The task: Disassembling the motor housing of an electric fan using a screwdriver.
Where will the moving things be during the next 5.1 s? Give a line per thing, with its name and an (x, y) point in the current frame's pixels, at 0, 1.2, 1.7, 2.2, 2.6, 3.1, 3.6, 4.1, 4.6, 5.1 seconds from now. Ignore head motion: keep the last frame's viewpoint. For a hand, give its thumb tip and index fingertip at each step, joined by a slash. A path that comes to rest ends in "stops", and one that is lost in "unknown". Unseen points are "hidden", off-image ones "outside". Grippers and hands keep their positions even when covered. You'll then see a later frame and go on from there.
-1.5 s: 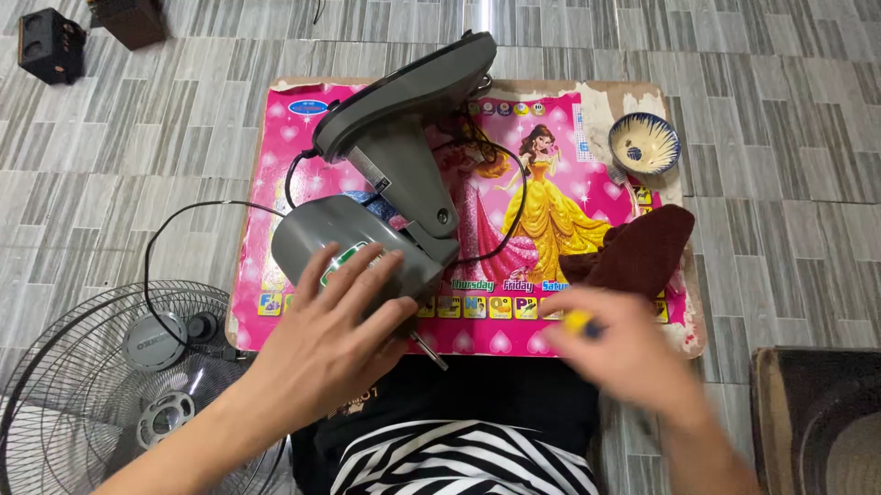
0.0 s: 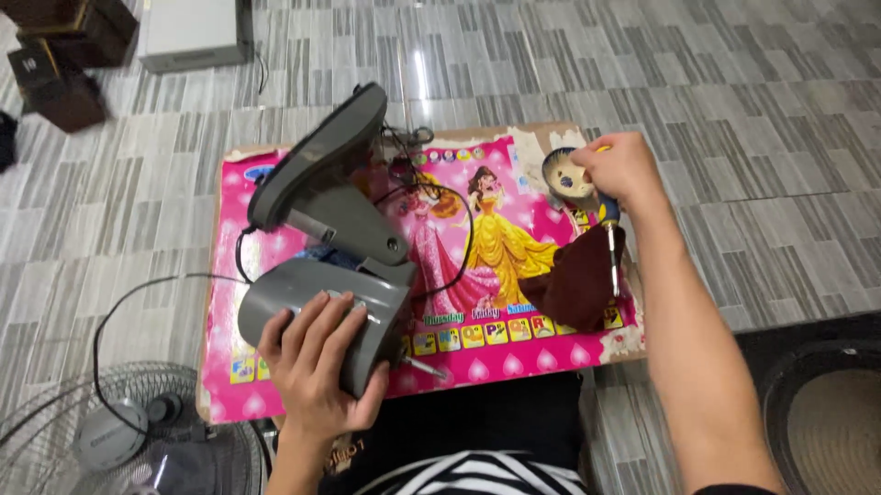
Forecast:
blue and yellow screwdriver: (610, 220) (585, 285) (462, 409) (446, 408) (444, 408) (442, 402) (448, 394) (457, 377) (461, 390) (459, 388)
small blue-rimmed ceramic bowl: (569, 173) (533, 197) stops
left hand: (387, 361)/(365, 308) (334, 373)/(321, 307) (333, 304)/(306, 275) (339, 276)/(311, 266) (341, 276)/(313, 270) (339, 273)/(314, 268) (343, 273)/(321, 262) stops
right hand: (581, 159)/(584, 165) (625, 221)/(639, 213) (502, 404)/(476, 392) (472, 447)/(450, 394) (470, 442)/(448, 395) (466, 441)/(450, 391) (478, 394)/(448, 381) (480, 406)/(484, 375) (490, 431)/(508, 396) (527, 410)/(491, 386)

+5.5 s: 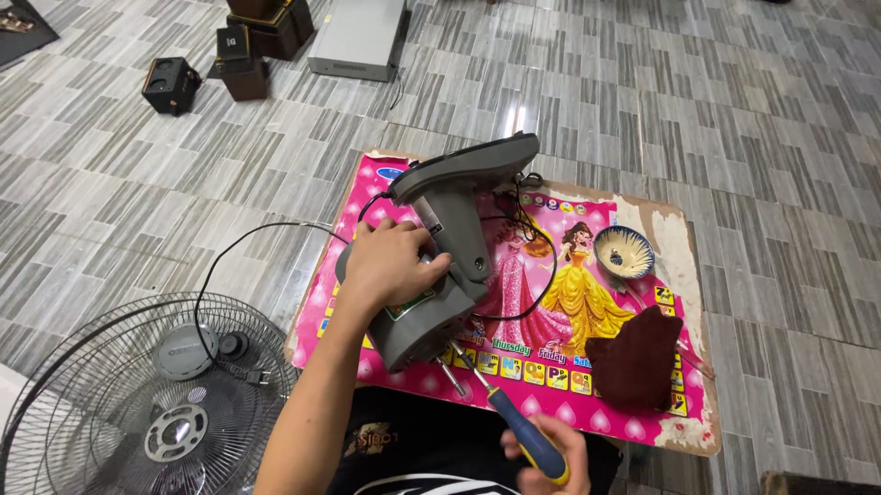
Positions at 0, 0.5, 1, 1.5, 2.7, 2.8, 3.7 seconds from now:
left hand: (444, 260)/(419, 257) (444, 261)/(418, 258) (443, 258)/(416, 261) (441, 260)/(417, 262) (439, 256)/(417, 258) (439, 252)/(421, 252) (485, 384)/(485, 383)
right hand: (529, 473)/(540, 422) (526, 460)/(534, 431) (516, 463)/(536, 441) (549, 459)/(565, 419) (533, 461)/(555, 427) (533, 454)/(566, 412) (525, 468)/(543, 445)

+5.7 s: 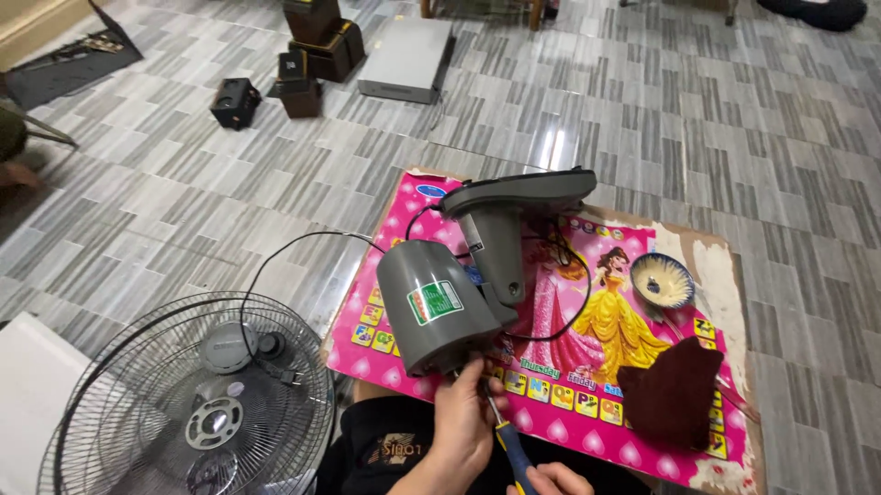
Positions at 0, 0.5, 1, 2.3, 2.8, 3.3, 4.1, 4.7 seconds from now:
blue and yellow screwdriver: (508, 437) (496, 442) (484, 446) (588, 462) (715, 473) (727, 485) (498, 455) (480, 451)
left hand: (476, 361)/(488, 366) (461, 347)/(475, 373) (458, 363)/(475, 376) (478, 421)/(497, 401) (668, 355)/(682, 357) (652, 368)/(659, 343) (434, 308)/(419, 258) (451, 286)/(448, 259)

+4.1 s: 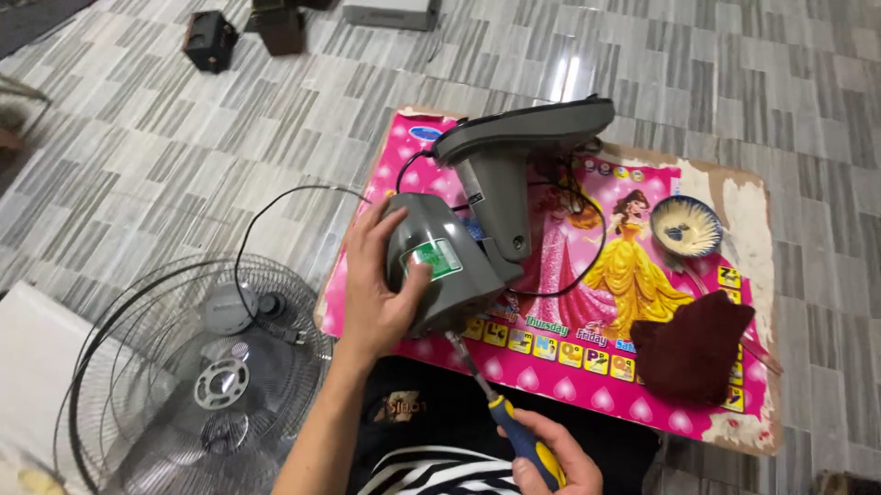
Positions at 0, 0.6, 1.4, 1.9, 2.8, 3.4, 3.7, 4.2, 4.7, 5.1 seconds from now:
blue and yellow screwdriver: (502, 410) (482, 409) (501, 403) stops
left hand: (424, 269)/(405, 214) (443, 243)/(439, 214) (457, 238)/(432, 198) stops
right hand: (518, 467)/(520, 417) (514, 454)/(498, 412) (527, 454)/(511, 400) (521, 451)/(509, 399) (515, 456)/(506, 405) (516, 458)/(508, 411) (513, 457)/(508, 411) (517, 461)/(508, 410) (516, 455)/(507, 405) (518, 438)/(513, 394)

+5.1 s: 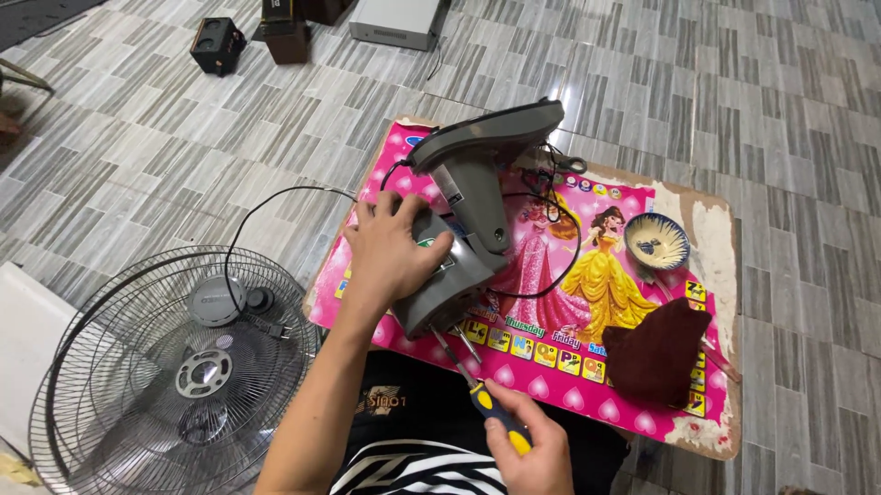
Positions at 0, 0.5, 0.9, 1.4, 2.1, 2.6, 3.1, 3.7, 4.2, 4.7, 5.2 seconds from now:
blue and yellow screwdriver: (480, 396) (528, 384) (527, 381) (519, 384) (529, 380) (523, 388) (527, 384) (529, 391) (517, 393) (509, 403) (510, 400)
left hand: (448, 240)/(422, 201) (450, 239)/(411, 212) (449, 239)/(410, 212) (446, 236)/(413, 213) (445, 238)/(415, 211) (444, 237)/(417, 214) (440, 264)/(429, 233) (451, 357)/(463, 366) (487, 361)/(502, 365) (471, 356)/(478, 360) (456, 350)/(469, 352)
right hand: (494, 431)/(490, 389) (619, 418)/(573, 397) (570, 426)/(610, 381) (583, 415)/(576, 381) (582, 421)/(582, 388) (574, 437)/(584, 406) (565, 427)/(591, 394) (568, 440)/(613, 423) (600, 451)/(566, 401) (533, 450)/(552, 436) (531, 448)/(561, 419)

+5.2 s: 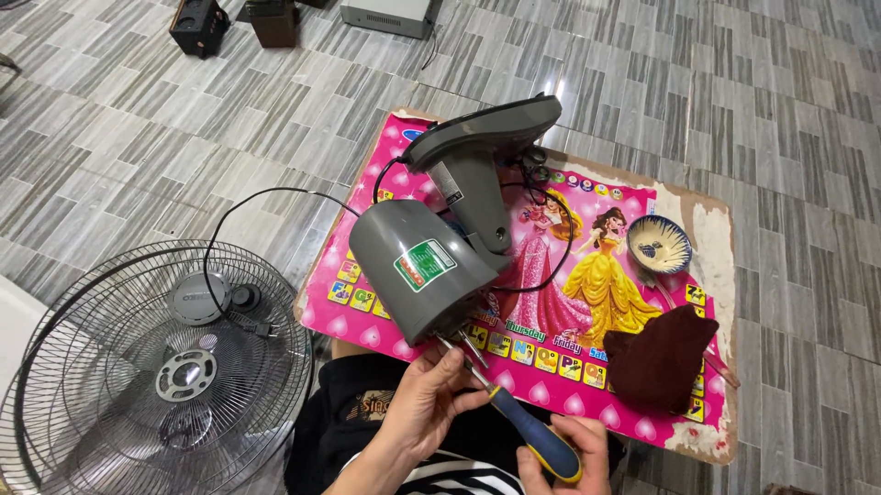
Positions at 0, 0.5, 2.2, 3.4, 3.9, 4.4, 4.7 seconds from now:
blue and yellow screwdriver: (507, 403) (504, 407) (641, 451) (536, 412) (494, 408) (517, 411) (515, 400)
left hand: (454, 354)/(467, 355) (443, 351)/(461, 348) (649, 334)/(648, 330) (455, 403)/(457, 390) (479, 371)/(504, 302) (490, 321)/(468, 231) (471, 292)/(432, 196)
right hand: (527, 452)/(558, 423) (527, 452)/(545, 422) outside (573, 454)/(564, 421) (516, 450)/(513, 416) (542, 461)/(541, 425) (542, 458)/(544, 419)

